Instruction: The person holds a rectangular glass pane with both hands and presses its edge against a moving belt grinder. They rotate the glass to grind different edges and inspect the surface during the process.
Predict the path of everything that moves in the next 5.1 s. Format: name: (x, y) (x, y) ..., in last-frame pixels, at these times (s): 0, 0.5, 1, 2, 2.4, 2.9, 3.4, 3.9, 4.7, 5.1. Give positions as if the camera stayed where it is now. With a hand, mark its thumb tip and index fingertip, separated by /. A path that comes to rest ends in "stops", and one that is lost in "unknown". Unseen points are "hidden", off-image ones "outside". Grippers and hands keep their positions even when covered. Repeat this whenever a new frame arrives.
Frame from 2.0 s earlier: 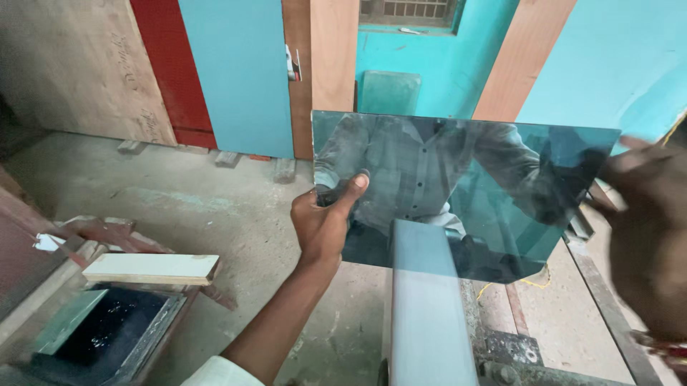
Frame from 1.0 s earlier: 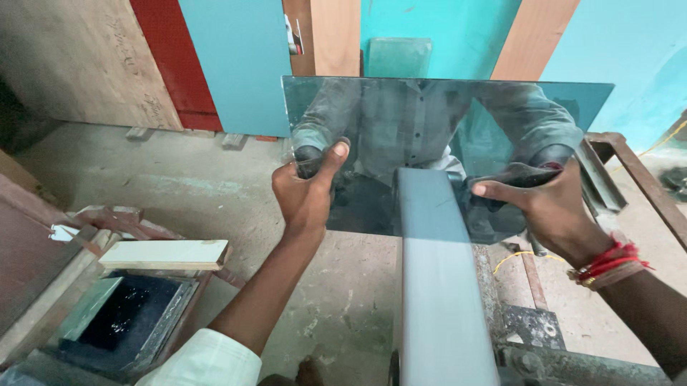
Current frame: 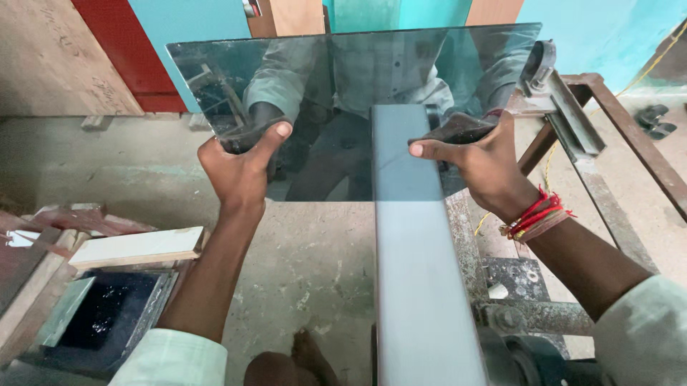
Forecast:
tinted glass pane: (360, 118) (379, 117) (407, 115) (498, 121) (503, 123) (502, 125) (501, 119) (491, 121) (363, 126) (342, 123)
left hand: (283, 126)/(264, 131) (303, 120)/(284, 144) (331, 120)/(320, 120) (400, 131)/(391, 137) (406, 131)/(398, 130) (402, 133)/(398, 132) (403, 129)/(395, 132) (398, 131)/(390, 131) (283, 132)/(272, 151) (264, 125)/(256, 134)
right hand: (416, 150)/(435, 128) (433, 151)/(449, 141) (468, 148)/(483, 111) (538, 157)/(554, 163) (547, 155)/(565, 151) (547, 160)/(558, 151) (543, 151)/(569, 162) (536, 148)/(559, 152) (424, 153)/(438, 133) (407, 152)/(413, 135)

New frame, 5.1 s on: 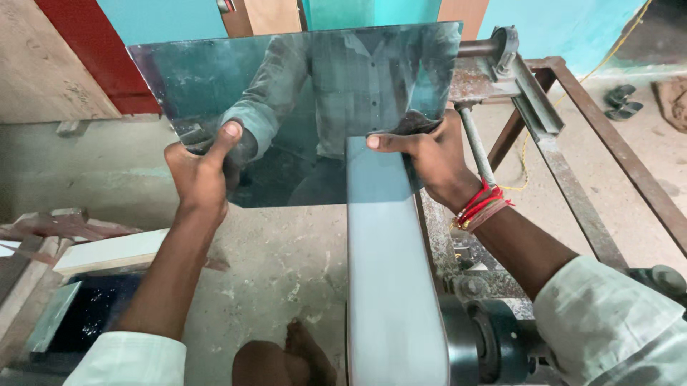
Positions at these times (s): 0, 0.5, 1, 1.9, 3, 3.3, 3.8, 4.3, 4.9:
tinted glass pane: (311, 120) (336, 121) (370, 127) (460, 121) (324, 131) (333, 126) (401, 127) (465, 122) (418, 124)
left hand: (235, 125)/(229, 134) (257, 126)/(245, 143) (294, 136)/(288, 145) (373, 130)/(366, 130) (250, 139)/(245, 151) (257, 133)/(252, 146) (323, 133)/(312, 155) (377, 129)/(371, 124) (327, 138)/(322, 137)
right hand: (374, 145)/(380, 129) (395, 147)/(413, 144) (429, 153)/(451, 149) (506, 144)/(523, 132) (383, 147)/(399, 140) (395, 148)/(405, 138) (457, 146)/(466, 117) (516, 155)/(519, 147) (472, 142)/(485, 131)

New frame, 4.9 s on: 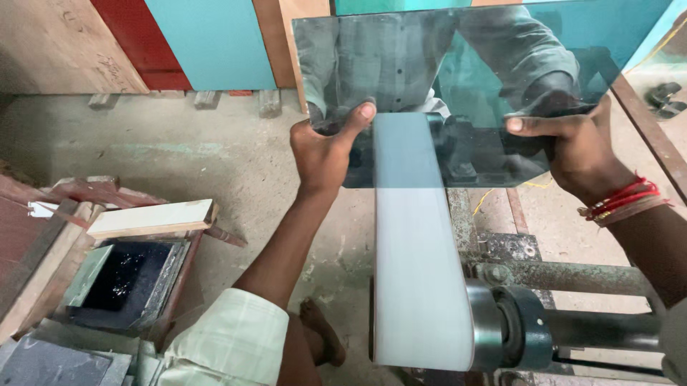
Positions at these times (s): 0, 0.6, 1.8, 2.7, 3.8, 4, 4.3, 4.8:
tinted glass pane: (464, 99) (374, 91) (480, 92) (375, 95) (488, 88) (501, 90) (491, 88) (423, 92)
left hand: (369, 108)/(362, 107) (293, 98)/(277, 132) (391, 92)/(380, 105) (291, 99)/(282, 126) (396, 89)/(387, 99) (413, 87)/(398, 112) (399, 86)/(387, 104) (332, 93)/(317, 127)
right hand: (518, 122)/(533, 111) (435, 115)/(459, 106) (532, 120)/(546, 113) (431, 114)/(444, 90) (558, 123)/(549, 126) (568, 131)/(566, 133) (559, 134)/(548, 126) (469, 116)/(469, 107)

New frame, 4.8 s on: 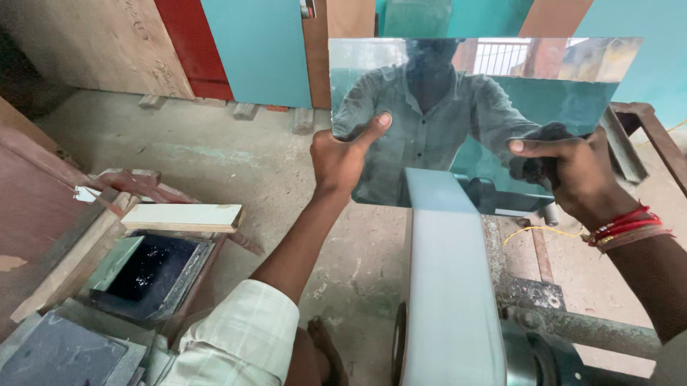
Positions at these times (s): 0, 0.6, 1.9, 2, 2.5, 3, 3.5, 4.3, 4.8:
tinted glass pane: (472, 127) (425, 117) (515, 130) (531, 132) (547, 132) (473, 129) (415, 120) (480, 139) (546, 140)
left hand: (387, 120)/(367, 148) (347, 112)/(333, 138) (432, 129)/(420, 136) (447, 130)/(433, 133) (464, 128)/(449, 137) (383, 125)/(374, 138) (342, 111)/(327, 135) (401, 132)/(388, 146) (461, 135)/(446, 148)
right hand: (514, 153)/(515, 146) (471, 138)/(489, 131) (575, 164)/(580, 169) (591, 166)/(594, 170) (615, 161)/(620, 163) (518, 153)/(539, 129) (469, 148)/(487, 136) (532, 160)/(545, 134) (607, 174)/(618, 169)

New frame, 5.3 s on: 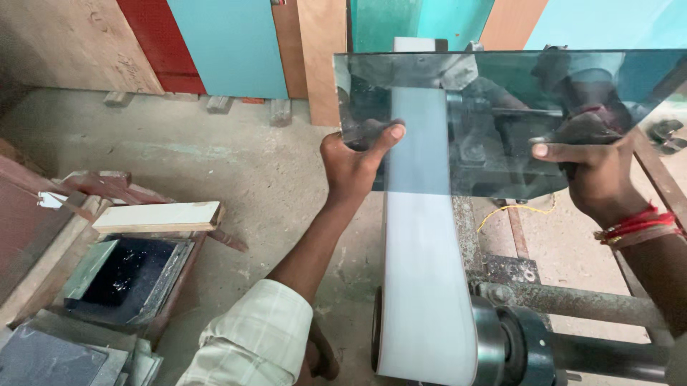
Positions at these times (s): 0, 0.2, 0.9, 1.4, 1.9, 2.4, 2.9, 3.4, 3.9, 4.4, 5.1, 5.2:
tinted glass pane: (494, 123) (450, 123) (408, 113) (503, 129) (504, 126) (389, 117) (416, 110) (495, 114) (537, 122) (446, 118) (405, 112) (428, 113)
left hand: (399, 130)/(394, 129) (357, 133)/(354, 129) (334, 111)/(329, 115) (423, 123)/(415, 126) (416, 122)/(409, 125) (309, 122)/(303, 134) (338, 110)/(326, 128) (410, 113)/(400, 113) (444, 114)/(435, 119) (363, 120)/(347, 142) (335, 110)/(318, 136) (355, 110)/(341, 125)
right hand: (552, 149)/(543, 154) (495, 141)/(514, 153) (463, 140)/(486, 127) (554, 151)/(563, 141) (544, 153)/(561, 156) (442, 137)/(467, 133) (470, 135)/(491, 124) (548, 143)/(560, 117) (585, 151)/(604, 139) (500, 137)/(522, 131) (464, 133)/(473, 112) (483, 136)/(492, 108)

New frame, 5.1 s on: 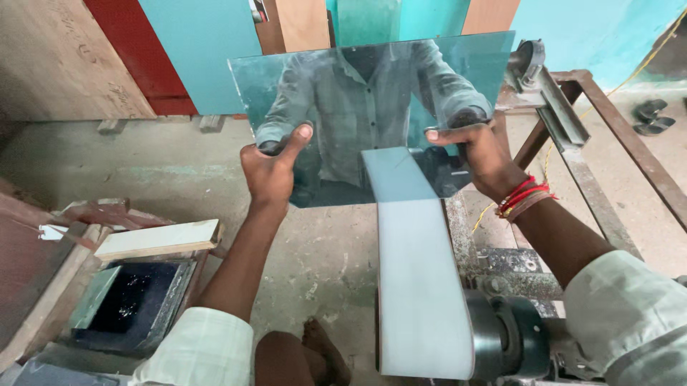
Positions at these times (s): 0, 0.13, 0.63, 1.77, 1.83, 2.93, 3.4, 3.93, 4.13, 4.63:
tinted glass pane: (374, 123) (395, 122) (481, 125) (361, 121) (360, 124) (402, 157) (366, 102) (362, 120) (360, 117) (359, 109)
left hand: (306, 128)/(292, 154) (325, 126)/(314, 142) (400, 127)/(392, 133) (285, 126)/(286, 133) (281, 118)/(285, 128) (309, 144)/(312, 153) (293, 100)/(270, 96) (291, 124)/(283, 123) (291, 122)/(282, 124) (290, 109)/(278, 125)
right hand: (432, 139)/(440, 117) (451, 140)/(457, 111) (528, 152)/(534, 143) (419, 113)/(425, 110) (428, 105)/(432, 106) (469, 143)/(471, 154) (434, 101)/(450, 80) (416, 125)/(422, 117) (417, 127)/(428, 120) (421, 117)/(432, 117)

